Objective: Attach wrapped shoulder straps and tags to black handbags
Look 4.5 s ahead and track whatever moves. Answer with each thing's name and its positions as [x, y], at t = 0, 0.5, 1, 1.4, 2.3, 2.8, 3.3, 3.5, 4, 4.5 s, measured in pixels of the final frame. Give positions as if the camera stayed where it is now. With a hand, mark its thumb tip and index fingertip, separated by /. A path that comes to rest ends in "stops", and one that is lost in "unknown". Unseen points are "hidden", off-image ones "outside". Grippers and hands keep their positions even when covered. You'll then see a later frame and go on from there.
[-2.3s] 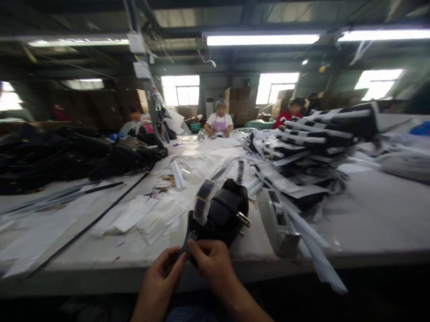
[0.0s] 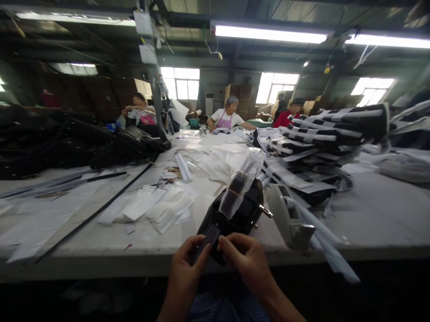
black handbag with wrapped handle: [234, 215] [234, 212] [234, 216] [234, 214] [229, 218] [237, 223] [229, 184] [240, 199] [245, 209] [247, 205]
left hand: [212, 244]/[209, 240] [210, 245]/[211, 245] [214, 249]/[211, 265] [211, 245]/[210, 260] [203, 234]/[204, 240] [217, 230]/[216, 214] [193, 202]/[182, 183] [208, 223]/[210, 217] [222, 233]/[220, 227] [219, 235]/[223, 241]
right hand: [220, 239]/[219, 254] [216, 243]/[212, 253] [213, 246]/[211, 245] [216, 249]/[209, 255] [252, 237]/[247, 233] [253, 125]/[243, 141] [245, 69]/[251, 99] [232, 102]/[239, 125] [266, 169]/[263, 170] [225, 229]/[233, 244]

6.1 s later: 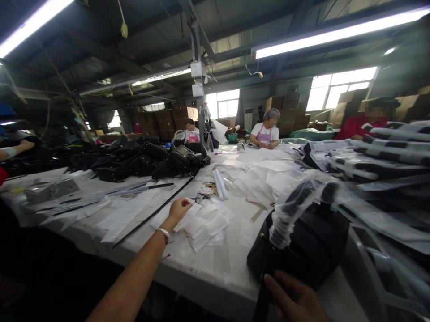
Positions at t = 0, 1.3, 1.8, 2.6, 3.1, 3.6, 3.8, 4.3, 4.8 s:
small translucent plastic sleeve: hidden [201, 215] [239, 292] [222, 310] [234, 302] [240, 300] [249, 286] [251, 274] [257, 259]
left hand: [192, 205]/[190, 201] [198, 209]/[198, 211] [249, 282]/[251, 288] [226, 299]/[220, 295] [245, 283]/[245, 287] [249, 277]/[250, 282] [261, 259]/[263, 262] [261, 245]/[264, 246] [256, 261]/[260, 260]
right hand: [262, 275]/[270, 295] [261, 275]/[255, 277] [256, 276]/[255, 296] [262, 266]/[258, 266] [260, 270]/[264, 296] [260, 271]/[259, 290] [272, 271]/[265, 290] [264, 259]/[262, 267] [263, 250]/[264, 271]

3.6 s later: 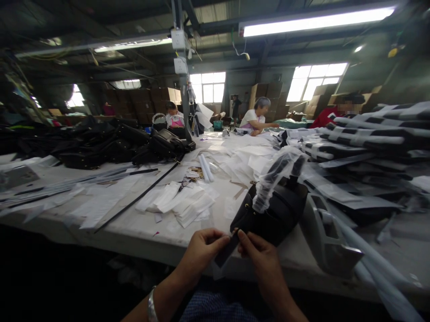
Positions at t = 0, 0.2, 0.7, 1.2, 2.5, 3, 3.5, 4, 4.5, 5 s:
small translucent plastic sleeve: [224, 255] [231, 244] [233, 236] [239, 224] [241, 230] [241, 226] [241, 226] [241, 226] [239, 231] [239, 238]
left hand: [232, 237]/[232, 241] [242, 222]/[243, 226] [242, 212]/[244, 214] [238, 225]/[241, 224] [247, 230]/[243, 232] [247, 231]/[243, 229] [245, 231]/[241, 230] [247, 232]/[242, 230] [246, 234]/[244, 229] [242, 231]/[242, 237]
right hand: [240, 232]/[239, 247] [250, 231]/[243, 246] [244, 223]/[242, 231] [244, 217]/[244, 233] [244, 221]/[245, 242] [347, 233]/[345, 240] [367, 237]/[355, 238] [343, 267]/[340, 268] [246, 223]/[245, 237] [247, 235]/[242, 240]

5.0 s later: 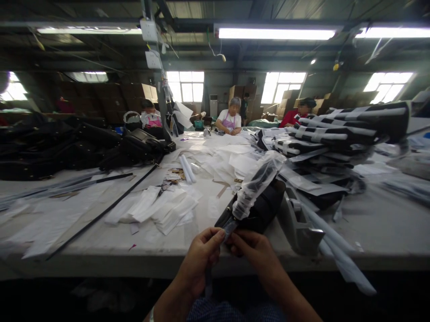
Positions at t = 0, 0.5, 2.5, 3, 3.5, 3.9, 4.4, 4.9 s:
black handbag with wrapped handle: [254, 207] [252, 206] [250, 198] [229, 201] [231, 197] [228, 209] stops
small translucent plastic sleeve: [222, 238] [221, 236] hidden [211, 212] [212, 221] [212, 228] stops
hang tag with string: hidden hidden hidden hidden hidden hidden [182, 166] [206, 154]
left hand: [225, 230]/[226, 236] [227, 232]/[224, 242] [202, 201]/[208, 203] [180, 173]/[180, 173] [185, 177]/[184, 175] [185, 175]/[184, 173] [182, 153]/[181, 153] [208, 119]/[212, 109]
right hand: [230, 234]/[226, 239] [229, 229]/[224, 238] [255, 101]/[256, 115] [229, 132]/[240, 144] [243, 131]/[241, 134] [255, 159]/[254, 158] [248, 177]/[244, 174] [226, 136]/[224, 125]

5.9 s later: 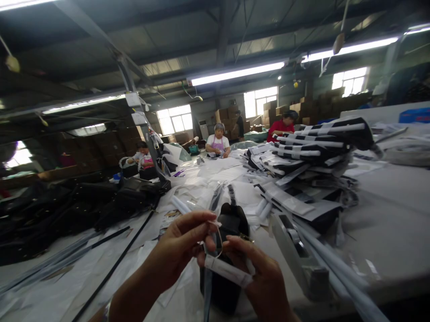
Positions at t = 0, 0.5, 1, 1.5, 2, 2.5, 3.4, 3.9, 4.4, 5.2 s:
hang tag with string: [227, 270] [237, 285] [246, 277] [237, 281] [250, 286] [251, 279] [225, 242] [228, 260] [222, 255] hidden
left hand: [210, 226]/[213, 218] [223, 228]/[227, 225] [230, 230]/[231, 224] [221, 229]/[221, 216] [242, 283]/[241, 240] [246, 262]/[241, 237] [217, 229]/[221, 220] [184, 234]/[189, 225] [196, 247]/[195, 229] [196, 257]/[196, 240]
right hand: [230, 257]/[228, 240] [267, 237]/[248, 225] [230, 282]/[228, 254] [240, 268]/[236, 256] [247, 266]/[246, 263] [255, 261]/[245, 251] [215, 223]/[209, 222] [223, 243]/[223, 233] [231, 265]/[227, 244] [207, 254]/[194, 252]

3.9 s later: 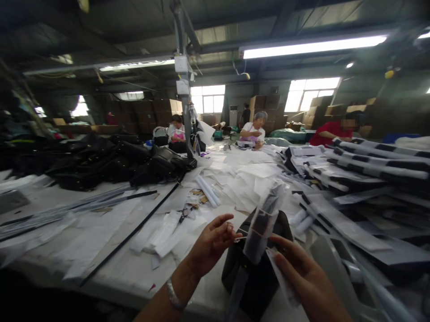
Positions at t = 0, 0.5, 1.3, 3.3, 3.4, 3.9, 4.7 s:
black handbag with wrapped handle: [255, 267] [255, 267] [255, 267] [255, 267] [255, 267] [255, 267] [260, 251]
hang tag with string: [281, 276] [275, 268] hidden hidden hidden hidden hidden
left hand: [228, 225]/[231, 216] [244, 246]/[240, 224] [245, 259]/[257, 244] [177, 179]/[175, 177] [177, 179]/[175, 177] [174, 179]/[173, 183] [242, 197]/[251, 190]
right hand: [273, 252]/[268, 238] [285, 284]/[278, 255] [261, 261]/[244, 252] unknown

